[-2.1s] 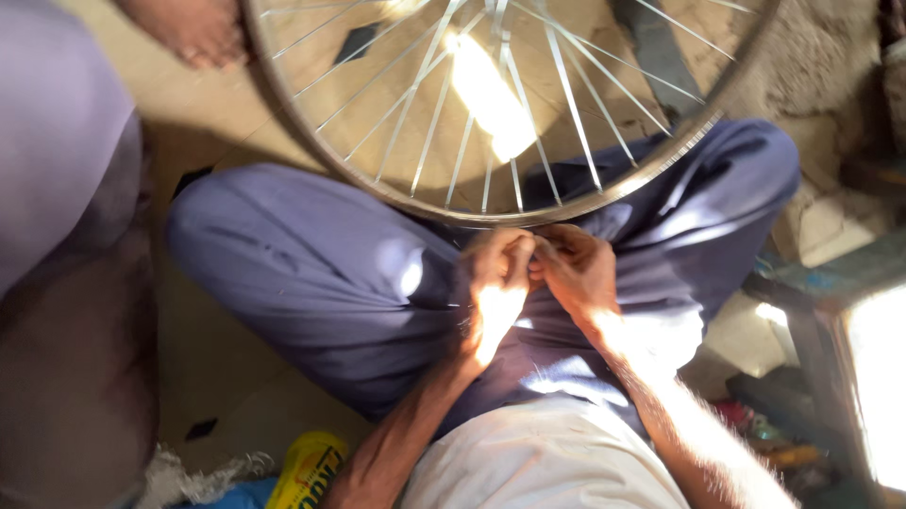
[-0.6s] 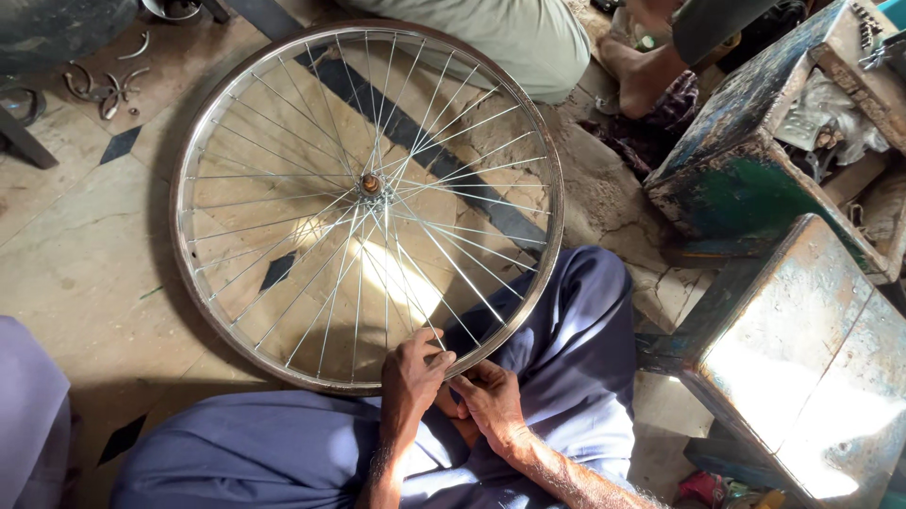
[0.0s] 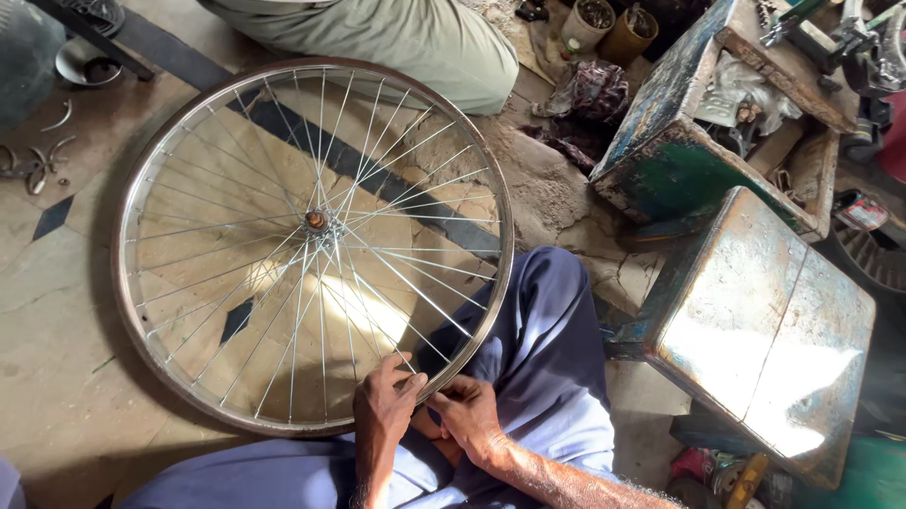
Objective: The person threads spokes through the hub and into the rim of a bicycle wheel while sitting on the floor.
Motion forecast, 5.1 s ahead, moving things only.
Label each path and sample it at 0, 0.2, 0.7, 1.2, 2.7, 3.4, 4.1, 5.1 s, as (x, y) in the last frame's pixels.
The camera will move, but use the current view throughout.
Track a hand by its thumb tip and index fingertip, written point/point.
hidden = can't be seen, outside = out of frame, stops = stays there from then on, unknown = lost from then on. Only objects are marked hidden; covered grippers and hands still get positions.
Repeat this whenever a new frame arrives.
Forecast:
spoked bicycle wheel: (319, 238) (320, 238) (326, 234) (320, 240) (302, 250) (313, 230) (297, 242) (282, 252)
left hand: (422, 374)/(406, 354) (422, 375)/(407, 355) (421, 377)/(406, 357) (419, 379)/(404, 361) (423, 353)/(405, 335) (411, 361)/(396, 345) (416, 336)/(399, 321) (409, 336)/(395, 330)
right hand: (425, 390)/(427, 398) (424, 394)/(427, 398) (430, 396)/(426, 399) (428, 397)/(429, 401) (428, 380)/(429, 374) (417, 386)/(416, 388) (420, 367)/(421, 359) (412, 368)/(416, 361)

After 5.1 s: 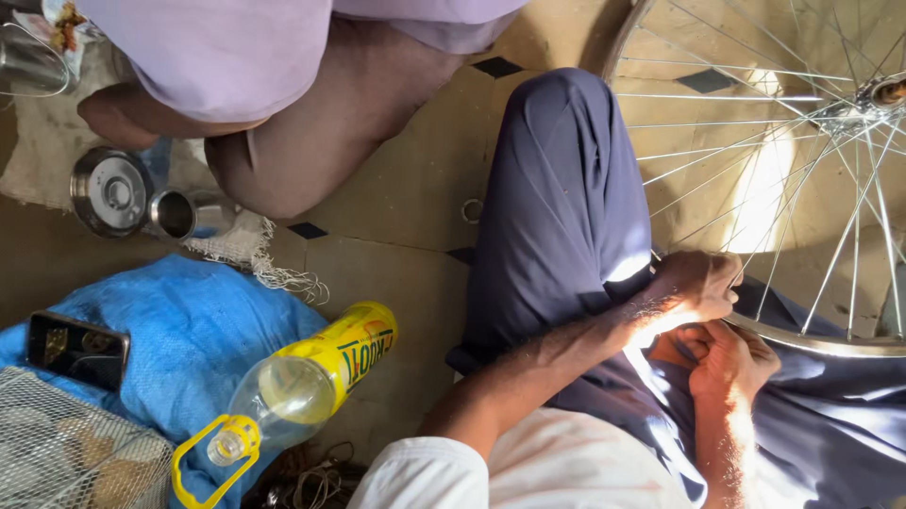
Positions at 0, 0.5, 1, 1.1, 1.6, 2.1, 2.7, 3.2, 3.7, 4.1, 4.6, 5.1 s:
spoked bicycle wheel: (828, 127) (821, 127) (865, 130) (876, 130) (871, 145) (874, 158) (883, 151) (876, 148) outside (892, 151) (866, 165) (870, 165)
left hand: (734, 300)/(731, 281) (740, 299)/(738, 281) (735, 305)/(740, 281) (736, 306)/(740, 283) (735, 308)/(736, 287) (735, 308)/(735, 291) (729, 294)/(729, 290) (728, 305)/(726, 296) (741, 316)/(740, 303) (731, 307)/(728, 295) (724, 311)/(739, 290) (723, 308)/(738, 289)
right hand: (710, 316)/(716, 317) (712, 314)/(720, 316) (715, 318)/(713, 322) (714, 320)/(710, 322) (711, 319)/(709, 324) (711, 319)/(708, 327) (699, 327)/(694, 326) (699, 335)/(703, 331) (709, 342)/(709, 340) (688, 327)/(674, 332) stops

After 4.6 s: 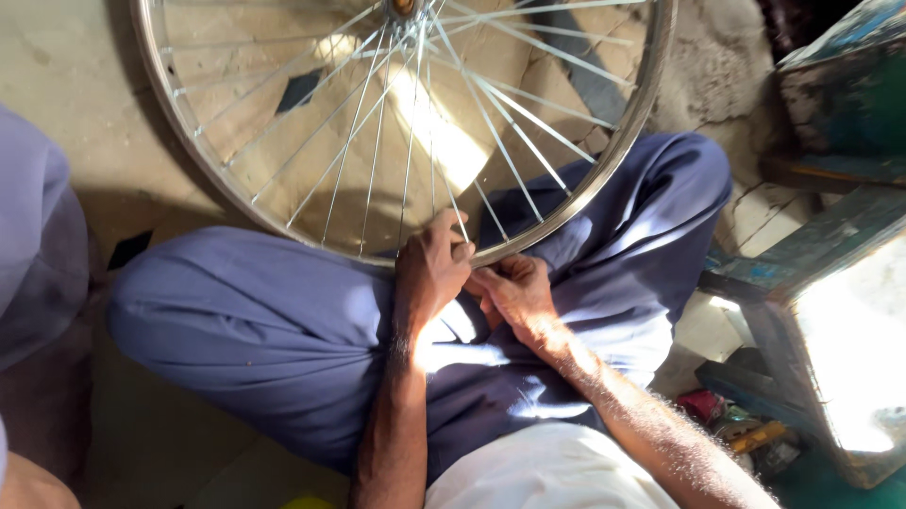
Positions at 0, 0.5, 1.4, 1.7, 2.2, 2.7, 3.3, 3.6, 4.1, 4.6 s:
spoked bicycle wheel: (405, 49) (405, 48) (435, 101) (437, 114) (434, 107) (432, 89) (406, 51) (399, 53) (435, 84) (420, 70)
left hand: (470, 244)/(461, 216) (466, 246)/(460, 217) (446, 235)/(443, 214) (437, 224)/(432, 211) (409, 223)/(409, 218) (428, 228)/(426, 227) (416, 226)/(414, 225) (418, 222)/(412, 222) (356, 194)/(349, 190) (325, 184)/(320, 170)
right hand: (473, 268)/(472, 276) (474, 269)/(474, 285) (478, 267)/(480, 282) (481, 274)/(482, 285) (516, 292)/(509, 299) (482, 215)/(477, 206) (640, 60)/(623, 75) (607, 89)/(601, 86) (437, 268)/(402, 249) (420, 274)/(393, 258)

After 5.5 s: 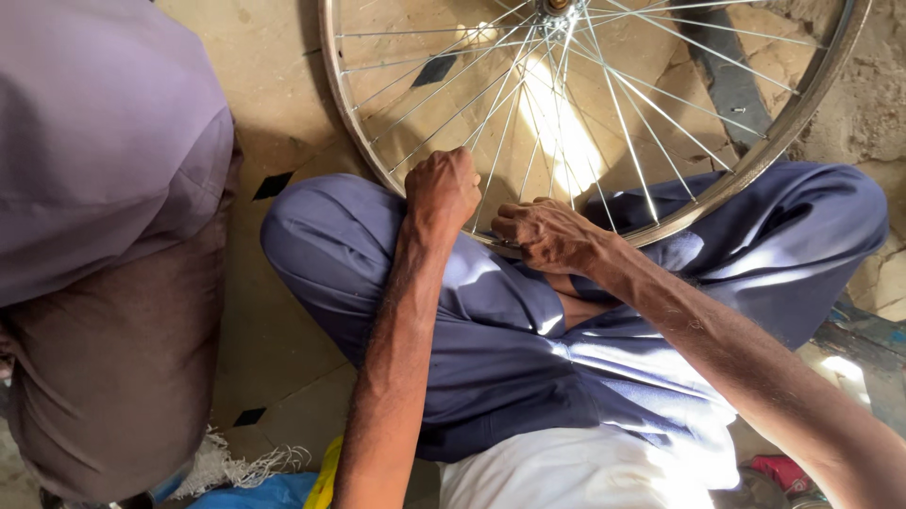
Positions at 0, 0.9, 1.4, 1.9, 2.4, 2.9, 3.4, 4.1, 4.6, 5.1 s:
spoked bicycle wheel: (573, 42) (561, 37) (591, 65) (526, 42) (542, 37) (522, 34) (547, 39) (543, 50) stops
ring-shaped metal spoke wrench: hidden hidden hidden (339, 311) (393, 269) (485, 199) (493, 201) (486, 209) (487, 213) (487, 222)
left hand: (472, 179)/(463, 177) (246, 229)/(232, 232) (382, 290)/(346, 279) (343, 309)/(325, 310) (267, 318)/(254, 311) (460, 220)/(458, 178) (469, 217)/(477, 197) (473, 199)/(478, 190) (476, 206)/(478, 195) (473, 216)/(470, 209)
right hand: (523, 245)/(510, 234) (530, 180)/(512, 174) (578, 234)/(567, 226) (525, 209)/(513, 202) (482, 216)/(469, 221) (495, 192)/(485, 181) (493, 191)/(481, 186) (500, 206)/(491, 193) (509, 208)/(488, 195) (506, 214)/(487, 203)

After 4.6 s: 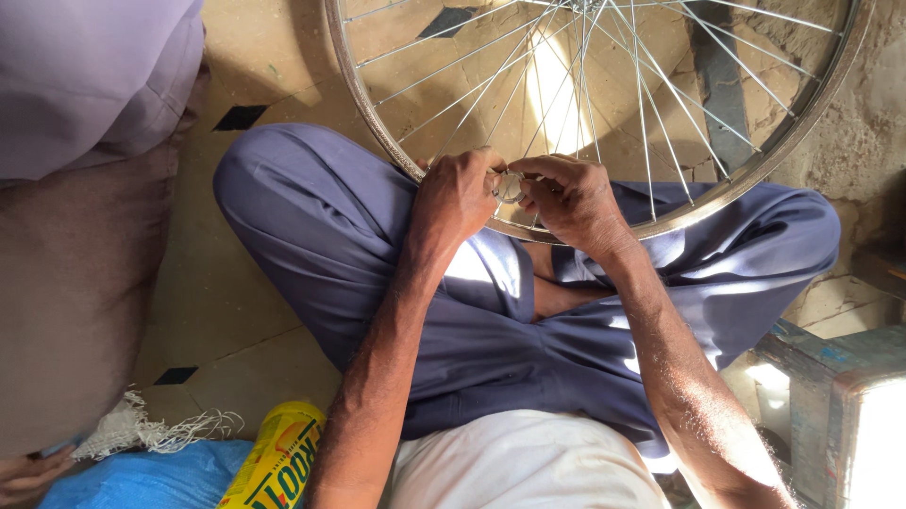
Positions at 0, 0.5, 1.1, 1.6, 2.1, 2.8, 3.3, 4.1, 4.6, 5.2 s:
spoked bicycle wheel: (595, 31) (595, 27) (607, 10) (599, 17) (593, 25) (582, 37) (590, 41) stops
ring-shaped metal spoke wrench: (508, 187) (506, 196) (513, 197) (547, 204) (550, 210) (563, 206) (578, 199) (577, 193) (577, 193) (586, 199)
left hand: (498, 178)/(500, 168) (493, 188)/(490, 181) (443, 179)/(445, 151) (494, 212)/(509, 162) (514, 236)/(518, 173) (526, 227)/(525, 173) (555, 197)/(571, 173) (555, 193)/(566, 172) (558, 190)/(570, 171) (570, 189)/(576, 193)
right hand: (533, 184)/(513, 168) (527, 191)/(510, 176) (522, 214)/(507, 181) (552, 208)/(552, 182) (555, 220)/(544, 174) (571, 204)/(557, 185) (593, 206)/(579, 178) (590, 208)/(579, 178) (586, 210)/(579, 180) (606, 182)/(588, 188)

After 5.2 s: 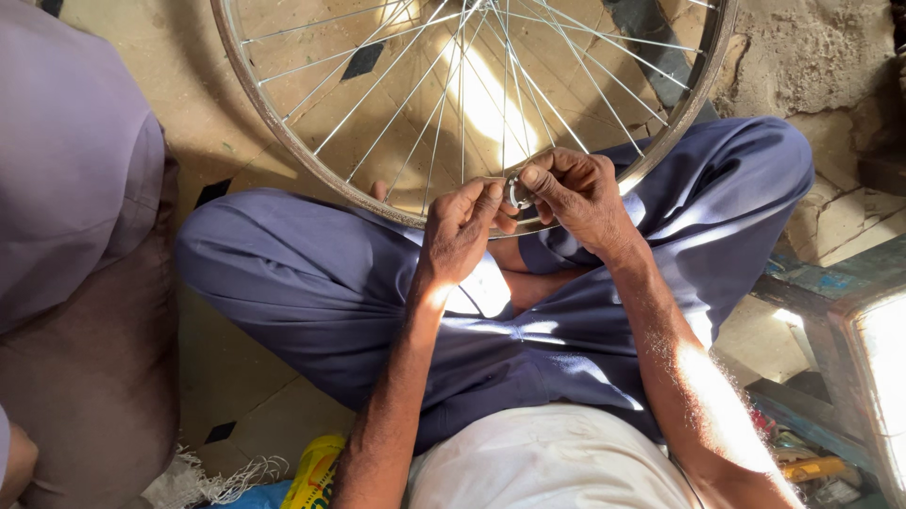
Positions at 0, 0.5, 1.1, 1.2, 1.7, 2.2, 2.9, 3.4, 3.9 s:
ring-shaped metal spoke wrench: (518, 192) (516, 184) (509, 187) (507, 188) (509, 188) (509, 185) (494, 199) (487, 206) (479, 215)
left hand: (497, 187)/(512, 186) (500, 198)/(503, 169) (494, 198)/(501, 162) (488, 198)/(500, 165) (493, 191)/(505, 165) (492, 195)/(491, 169) (474, 202)/(480, 177) (472, 207)/(480, 183) (462, 211)/(469, 188)
right hand: (527, 173)/(518, 180) (527, 171)/(518, 176) (530, 171)/(518, 186) (531, 173)/(519, 191) (524, 181)/(513, 181) (520, 180)/(510, 161) (500, 198)/(497, 182) (493, 210)/(483, 197) (480, 218)/(470, 204)

